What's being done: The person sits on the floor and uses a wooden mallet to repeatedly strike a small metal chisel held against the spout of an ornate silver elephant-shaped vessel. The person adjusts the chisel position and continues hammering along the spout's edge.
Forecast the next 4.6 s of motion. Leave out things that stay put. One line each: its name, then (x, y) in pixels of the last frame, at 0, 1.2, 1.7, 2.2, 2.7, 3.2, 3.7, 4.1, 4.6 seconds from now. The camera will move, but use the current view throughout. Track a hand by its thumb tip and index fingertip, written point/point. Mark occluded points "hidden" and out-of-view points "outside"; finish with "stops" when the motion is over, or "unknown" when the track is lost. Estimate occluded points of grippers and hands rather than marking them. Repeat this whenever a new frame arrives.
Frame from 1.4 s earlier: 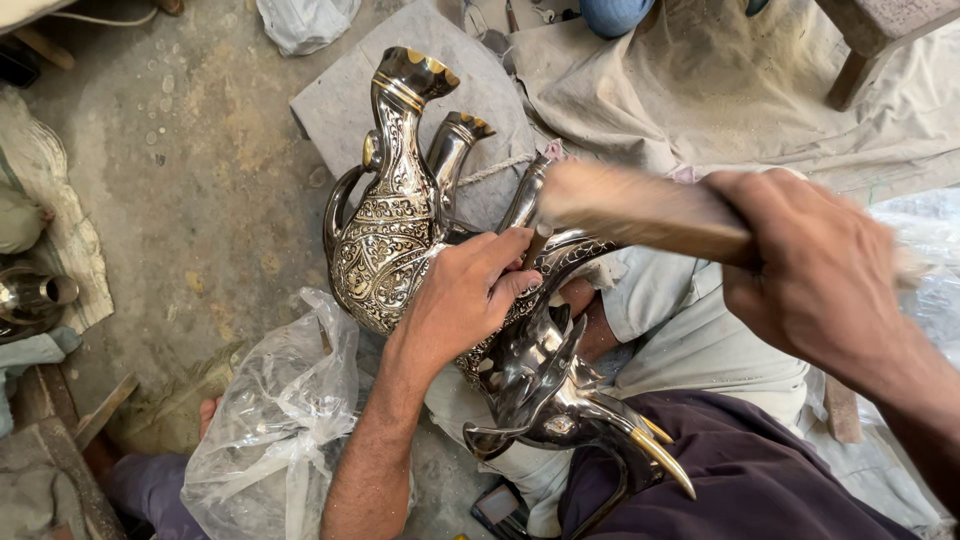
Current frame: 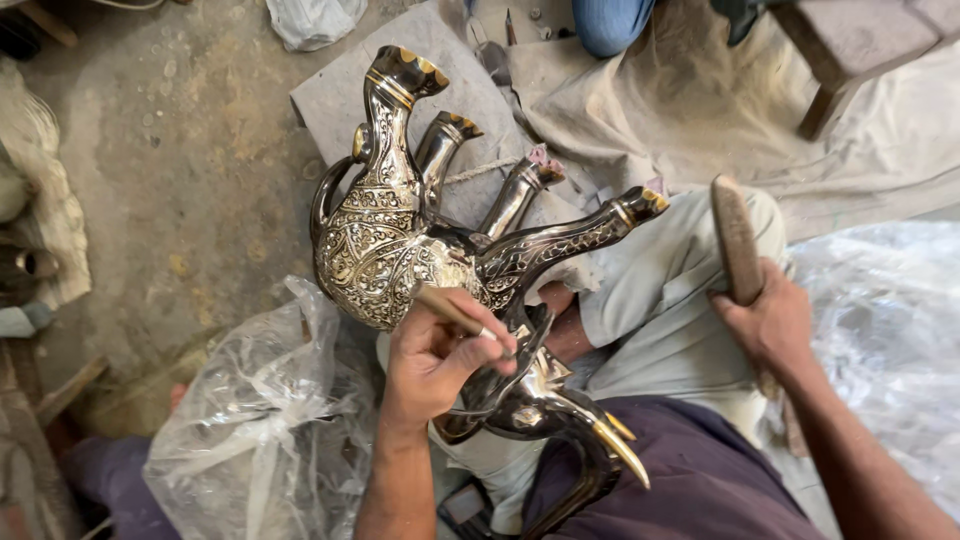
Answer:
wooden mallet: (746, 278) (772, 259) (664, 117) (581, 174) (649, 152) (693, 154) (688, 119) (642, 165) (639, 169)
small metal chisel: (462, 320) (456, 233) (485, 222) (490, 223) (467, 205) (517, 200) (524, 204) stops
left hand: (489, 340)/(479, 314) (485, 245)/(466, 220) (504, 244)/(478, 210) (502, 239)/(483, 207) (493, 222)/(466, 209) (531, 231)/(512, 198) (533, 234)/(515, 198) (532, 235)/(511, 211) (529, 239)/(510, 210)
right hand: (714, 294)/(745, 271) (732, 276)/(760, 256) (658, 215)/(666, 144) (628, 183)/(612, 122) (672, 215)/(677, 151) (703, 225)/(725, 173) (690, 205)/(693, 138) (691, 220)/(681, 152) (686, 216)/(675, 161)

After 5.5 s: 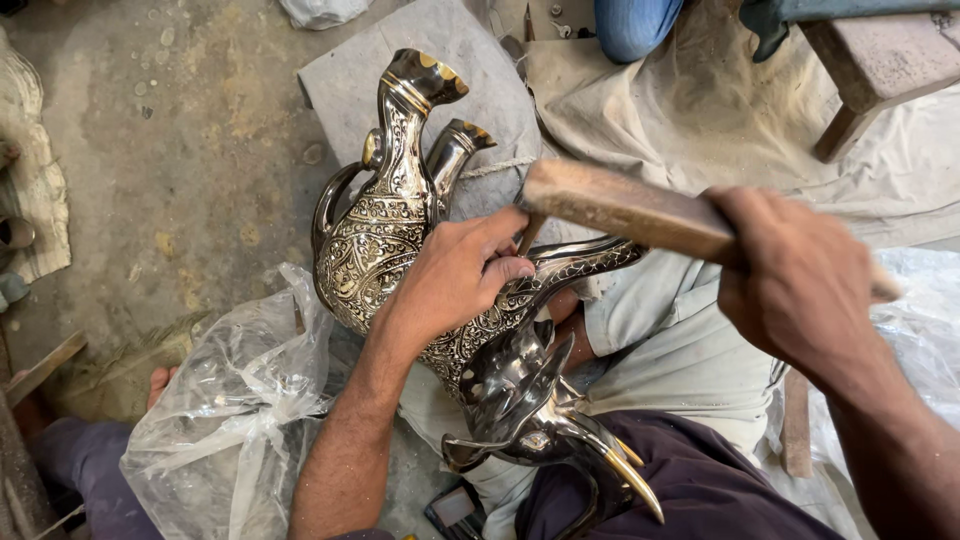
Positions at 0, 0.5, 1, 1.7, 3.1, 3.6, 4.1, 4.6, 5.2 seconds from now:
wooden mallet: (690, 228) (699, 203) (718, 257) (727, 208) (699, 223) (744, 260) (745, 250) (709, 266) (709, 269)
small metal chisel: (528, 237) (529, 234) (538, 260) (513, 249) (498, 241) (544, 265) stops
left hand: (535, 265)/(519, 233) (532, 266)/(521, 232) (534, 285)/(542, 237) (523, 280)/(499, 255) (522, 261)/(507, 224) (523, 284)/(547, 242) (530, 289)/(549, 246) (513, 278)/(546, 250) (525, 286)/(546, 251)
right hand: (727, 266)/(721, 201) (740, 269)/(732, 209) (699, 306)/(734, 283) (713, 264)/(744, 213) (684, 292)/(721, 255) (719, 325)/(763, 249) (723, 310)/(739, 235) (724, 296)/(724, 236) (733, 299)/(733, 230)

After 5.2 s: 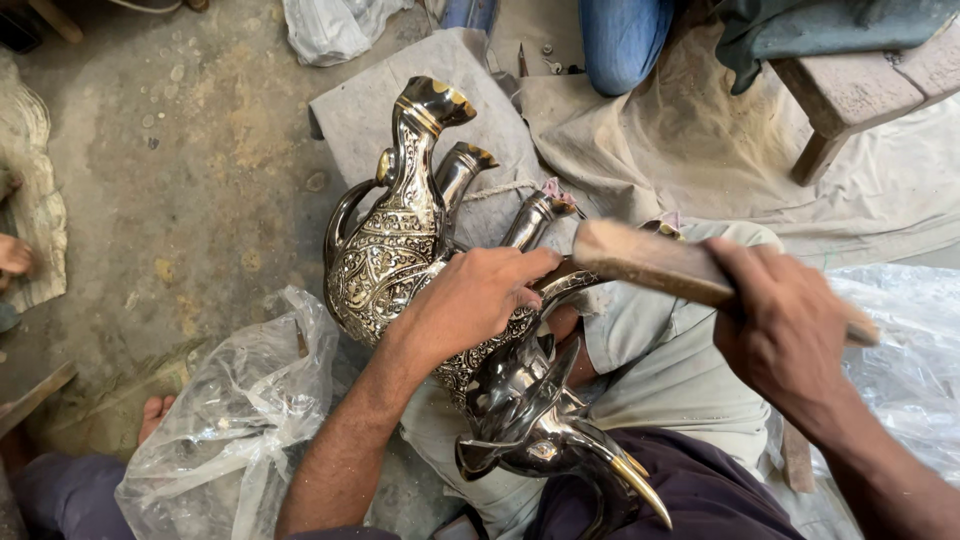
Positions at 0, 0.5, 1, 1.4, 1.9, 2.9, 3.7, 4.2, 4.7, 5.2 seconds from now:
wooden mallet: (705, 278) (726, 243) (723, 245) (740, 239) (703, 286) (763, 316) (782, 254) (704, 266) (687, 267) (744, 234)
small metal chisel: (549, 276) (553, 266) (558, 269) (558, 269) (556, 269) (512, 215) (635, 242) (631, 251) (632, 253) (631, 243)
left hand: (534, 293)/(553, 260) (539, 286)/(554, 250) (540, 292)/(560, 248) (532, 285)/(559, 251) (517, 282)/(554, 258) (535, 237)/(523, 221) (619, 261)/(641, 224) (603, 262)/(645, 234) (609, 272)/(642, 232) (610, 258)/(637, 226)
right hand: (729, 305)/(725, 240) (708, 307)/(715, 233) (696, 287)/(706, 243) (711, 290)/(719, 240) (721, 315)/(714, 259) (723, 343)/(756, 325) (698, 303)/(715, 296) (670, 318)/(695, 308) (684, 320)/(721, 304) (683, 309)/(705, 303)

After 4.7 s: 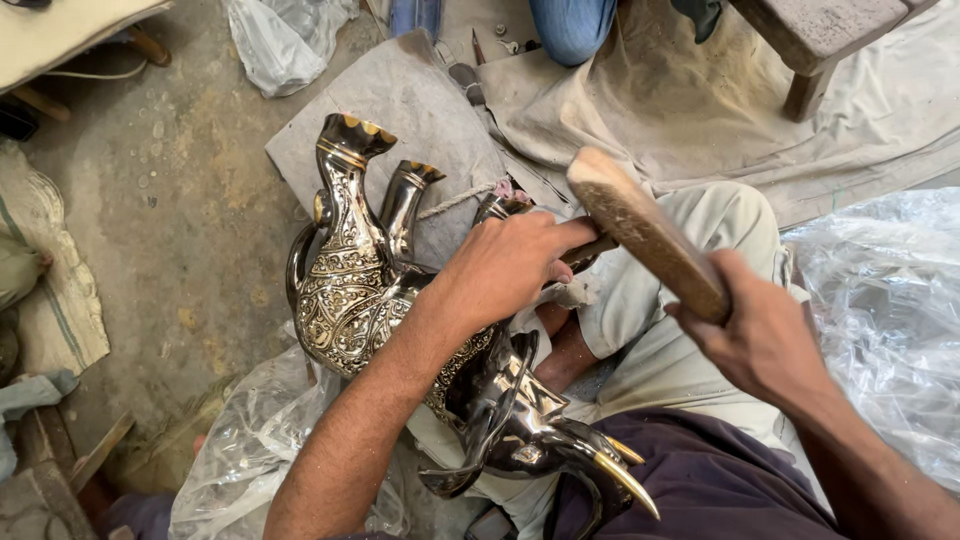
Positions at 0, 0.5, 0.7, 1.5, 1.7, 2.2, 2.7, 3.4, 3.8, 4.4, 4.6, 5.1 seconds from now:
wooden mallet: (663, 247) (720, 202) (651, 242) (645, 235) (646, 239) (707, 179) (638, 234) (687, 186) (680, 184) (654, 208) (663, 198) (652, 222)
small metal chisel: (590, 251) (585, 242) (574, 241) (570, 244) (567, 247) (558, 239) (553, 250) (552, 245) (548, 247) (545, 252) stops
left hand: (569, 274)/(595, 227) (566, 260)/(587, 223) (565, 262)/(577, 219) (565, 270)/(574, 220) (560, 269)/(573, 223) (554, 263)/(555, 225) (552, 269)/(550, 232) (547, 275)/(545, 234) (546, 277)/(541, 235) (542, 283)/(534, 244) stops
right hand: (665, 307)/(708, 282) (663, 295)/(690, 283) (658, 296)/(686, 276) (655, 289)/(680, 260) (654, 284)/(679, 255) (662, 286)/(684, 256) (658, 289)/(682, 261) (659, 284)/(683, 250) (655, 290)/(679, 254) (667, 297)/(687, 264) (665, 298)/(677, 271) (661, 300)/(677, 263)

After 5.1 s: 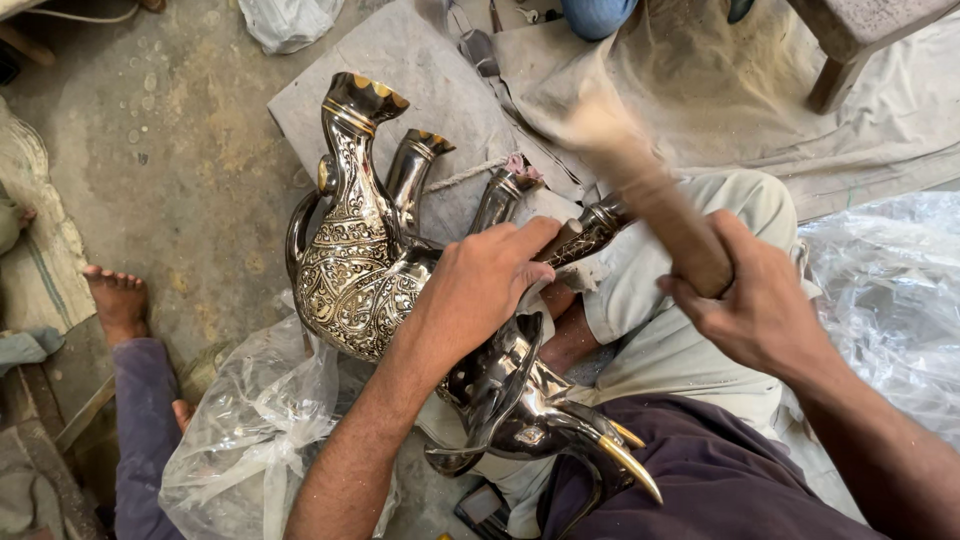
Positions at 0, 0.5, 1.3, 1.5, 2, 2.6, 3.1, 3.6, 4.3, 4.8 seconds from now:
wooden mallet: (667, 210) (642, 236) (664, 233) (672, 224) (639, 257) (660, 248) (704, 237) (693, 228) (709, 266) (700, 247)
small metal chisel: (557, 243) (557, 252) (557, 257) (561, 256) (557, 265) (565, 274) (560, 271) (567, 271) (566, 280) (564, 284)
left hand: (552, 271)/(549, 228) (547, 267)/(556, 232) (547, 282)/(557, 243) (545, 286)/(555, 245) (541, 289)/(565, 250) (542, 299)/(562, 262) (531, 295)/(565, 257) (536, 291)/(560, 264) (536, 280)/(566, 274) (537, 283)/(571, 269)
right hand: (671, 290)/(689, 254) (653, 301)/(690, 271) (653, 320)/(691, 285) (658, 317)/(700, 286) (639, 325)/(684, 295) (658, 317)/(684, 292) (643, 302)/(678, 293) (636, 300)/(672, 287) (637, 299)/(671, 280) (633, 297)/(674, 275)

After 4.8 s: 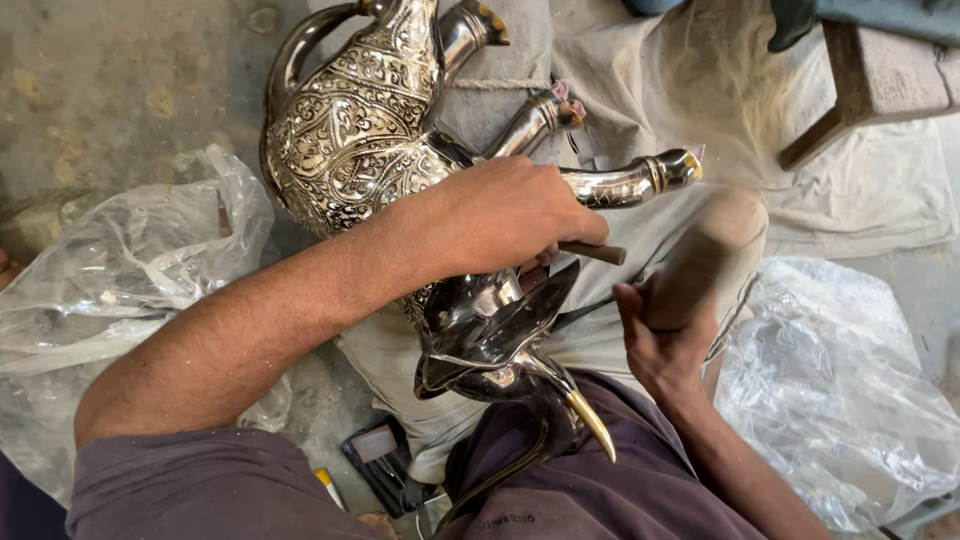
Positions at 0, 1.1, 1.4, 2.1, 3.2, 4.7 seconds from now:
wooden mallet: (698, 267) (812, 234) (773, 115) (693, 164) (723, 183) (715, 179)
small metal chisel: (593, 251) (440, 203) (447, 191) (432, 196) (593, 149) (589, 168)
left hand: (564, 240)/(605, 239) (479, 216)/(451, 191) (482, 208)/(455, 193) (467, 206)/(448, 169) (587, 186)/(603, 125) (584, 198)/(596, 147)
right hand: (615, 293)/(660, 285) (715, 267)/(772, 234) (727, 189)/(791, 146) (760, 156)/(745, 114) (736, 226)/(758, 154) (724, 225)/(748, 165)

